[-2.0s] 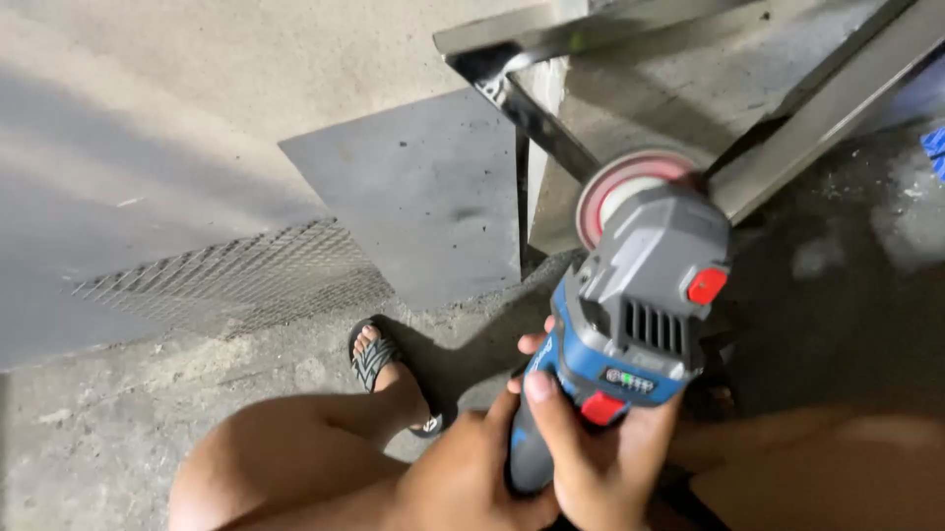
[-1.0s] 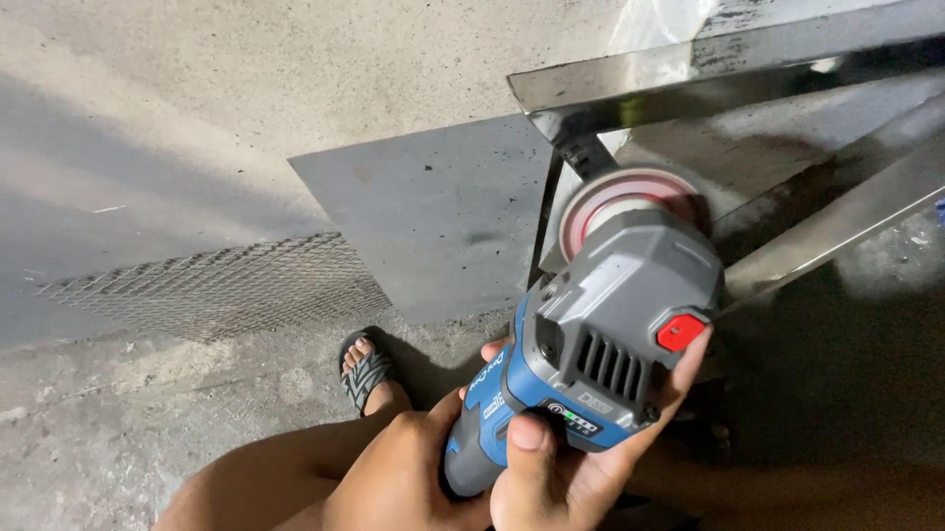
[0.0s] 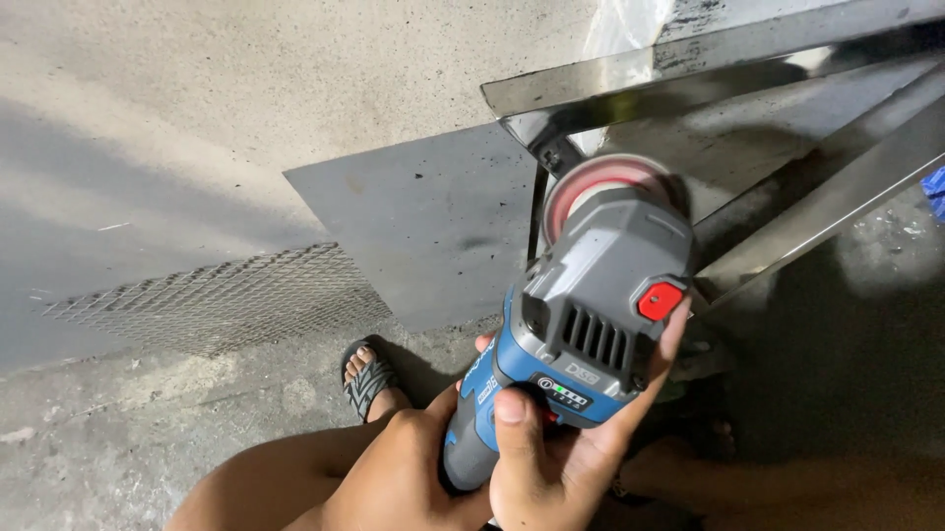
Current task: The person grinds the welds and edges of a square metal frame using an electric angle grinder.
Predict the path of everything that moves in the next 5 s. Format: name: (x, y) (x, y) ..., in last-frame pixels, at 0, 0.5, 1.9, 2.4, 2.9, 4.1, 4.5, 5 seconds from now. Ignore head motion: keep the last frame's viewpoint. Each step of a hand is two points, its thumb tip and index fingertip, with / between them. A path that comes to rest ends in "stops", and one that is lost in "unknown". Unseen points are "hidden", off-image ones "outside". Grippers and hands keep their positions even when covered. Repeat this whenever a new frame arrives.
blue and grey angle grinder: (582, 310) (591, 311) (574, 296) (578, 301) (588, 305) (588, 283) (595, 285) (601, 290)
left hand: (494, 478)/(496, 410) (500, 484)/(503, 406) (491, 473)/(475, 402) (493, 480)/(491, 398) (497, 480)/(495, 382) (499, 469)/(483, 384) (502, 470)/(482, 401) (506, 474)/(488, 393)
right hand: (503, 401)/(671, 315) (517, 392)/(681, 318) (499, 393)/(655, 298) (505, 391)/(659, 302) (516, 390)/(668, 304) (510, 374)/(669, 285) (515, 374)/(677, 288) (535, 381)/(679, 303)

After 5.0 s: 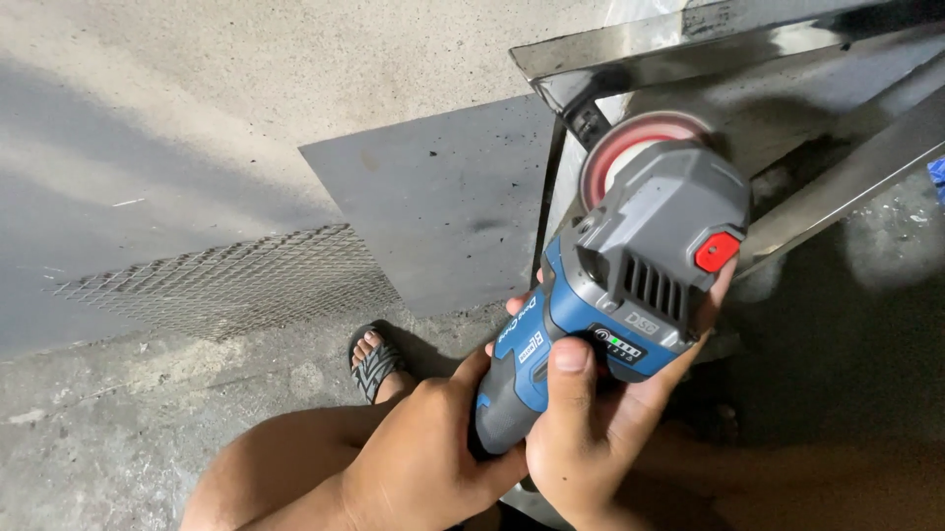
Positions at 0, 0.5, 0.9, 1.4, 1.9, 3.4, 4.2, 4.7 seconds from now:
blue and grey angle grinder: (626, 267) (616, 254) (630, 263) (626, 262) (617, 263) (606, 255) (624, 274) (620, 262)
left hand: (524, 452)/(504, 373) (521, 448)/(507, 366) (528, 452)/(511, 373) (523, 451)/(505, 379) (520, 441)/(500, 369) (510, 424)/(486, 339) (513, 438)/(499, 346) (518, 435)/(498, 356)
right hand: (561, 354)/(711, 276) (549, 341)/(706, 258) (569, 344)/(717, 268) (564, 342)/(714, 266) (549, 342)/(710, 270) (536, 330)/(704, 254) (560, 347)/(714, 279) (554, 343)/(709, 266)

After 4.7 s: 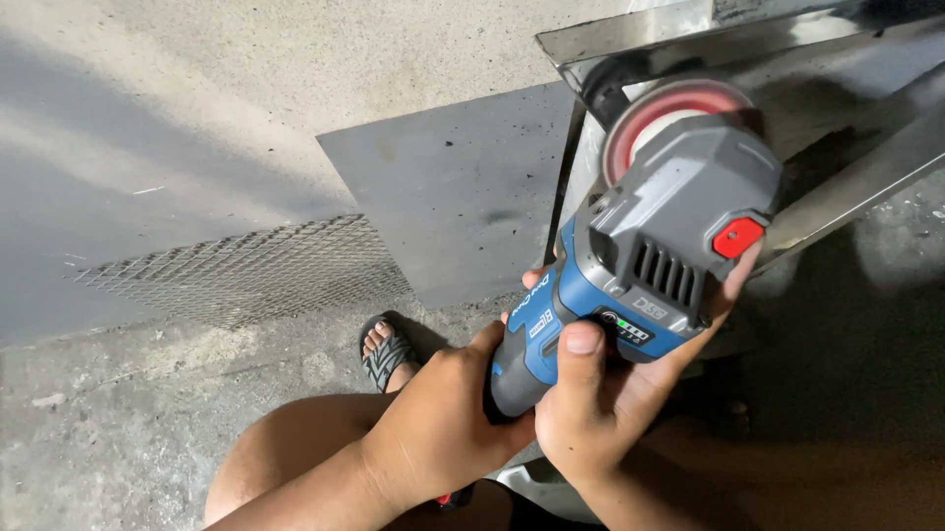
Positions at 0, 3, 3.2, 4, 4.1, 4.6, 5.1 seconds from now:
blue and grey angle grinder: (641, 249) (686, 283) (684, 289) (692, 301) (690, 298) (708, 292) (706, 294)
right hand: (575, 329)/(736, 254) (745, 350)/(745, 227) (741, 355)/(743, 238) (753, 336)/(751, 231) (755, 337)/(751, 230) (769, 331)/(773, 217) (767, 331)/(767, 221)

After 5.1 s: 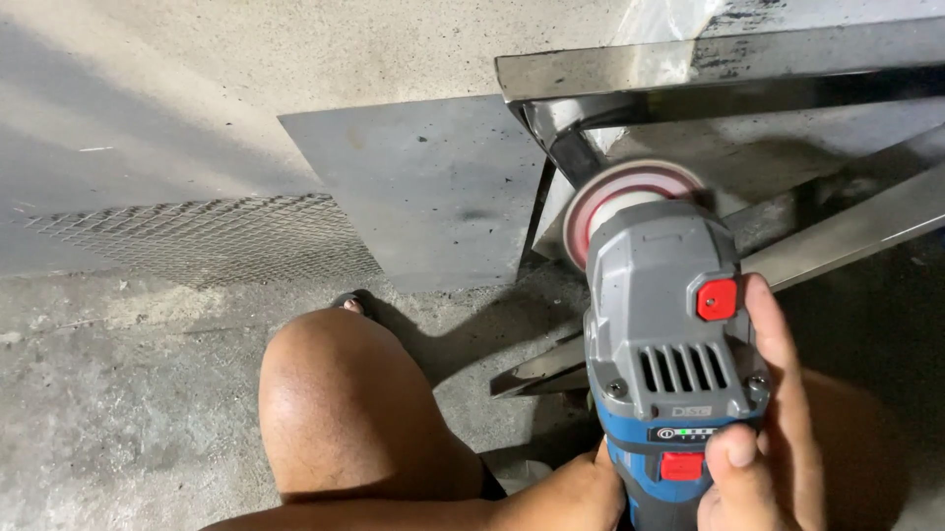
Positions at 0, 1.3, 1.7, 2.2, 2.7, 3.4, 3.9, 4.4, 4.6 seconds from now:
blue and grey angle grinder: (673, 350) (650, 337) (647, 336) (656, 340) (655, 344) (642, 338) (645, 331) (637, 333) (638, 335)
left hand: (629, 456)/(636, 418) (611, 452)/(626, 414) (607, 414)/(634, 454) (614, 442)/(624, 422) (621, 453)/(624, 425) (615, 466)/(620, 418) (612, 417)/(683, 393) (607, 431)/(647, 401) (623, 467)/(632, 388)
right hand: (725, 435)/(744, 290) (710, 430)/(723, 275) (706, 431)/(728, 275) (713, 436)/(734, 279) (712, 436)/(731, 283) (701, 431)/(717, 277) (703, 432)/(723, 268) (696, 432)/(711, 271) (693, 434)/(709, 274)

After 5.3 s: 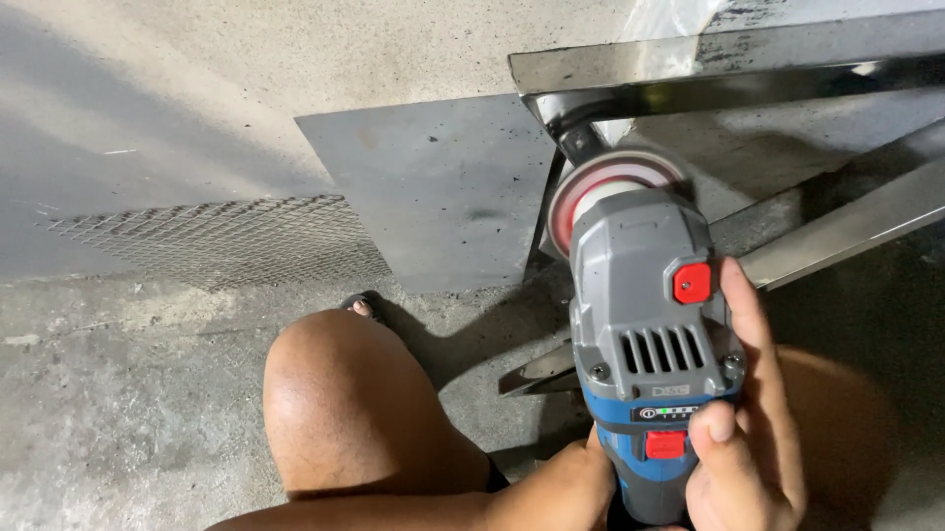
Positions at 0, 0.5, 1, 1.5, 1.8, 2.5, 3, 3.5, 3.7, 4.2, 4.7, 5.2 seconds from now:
blue and grey angle grinder: (653, 335) (661, 338) (654, 330) (648, 324) (648, 326) (650, 330) (656, 334) (650, 336) (647, 337) (645, 327) (639, 318) (633, 315)
left hand: (612, 432)/(644, 417) (624, 463)/(640, 432) (661, 508)/(669, 385) outside/(668, 386) outside/(678, 394) outside/(676, 393) outside/(669, 396) outside/(677, 401) outside/(673, 404) outside/(670, 390) outside/(656, 383) (662, 530)/(663, 390)
right hand: (702, 417)/(719, 275) (709, 417)/(725, 282) (706, 417)/(721, 270) (704, 415)/(722, 265) (705, 418)/(721, 265) (702, 416)/(721, 270) (704, 418)/(721, 273) (700, 416)/(714, 279) (697, 416)/(709, 279) (697, 411)/(712, 268) (692, 406)/(712, 257) (687, 403)/(704, 248)

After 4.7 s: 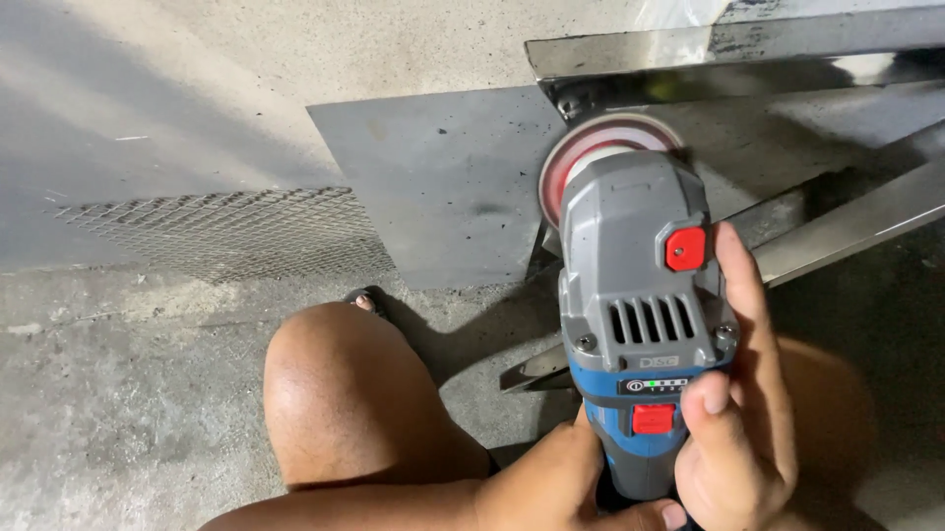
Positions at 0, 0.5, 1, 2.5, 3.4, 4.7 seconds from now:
blue and grey angle grinder: (644, 302) (638, 300) (633, 305) (639, 317) (640, 300) (662, 314)
left hand: (665, 517)/(660, 369) (665, 514)/(667, 376) (667, 518)/(668, 377) (661, 524)/(659, 387) (658, 521)/(659, 375) (664, 528)/(675, 399)
right hand: (697, 387)/(717, 242) (692, 383)/(710, 232) (690, 387)/(704, 243) (690, 393)/(707, 262) (697, 384)/(716, 233) (713, 395)/(732, 256)

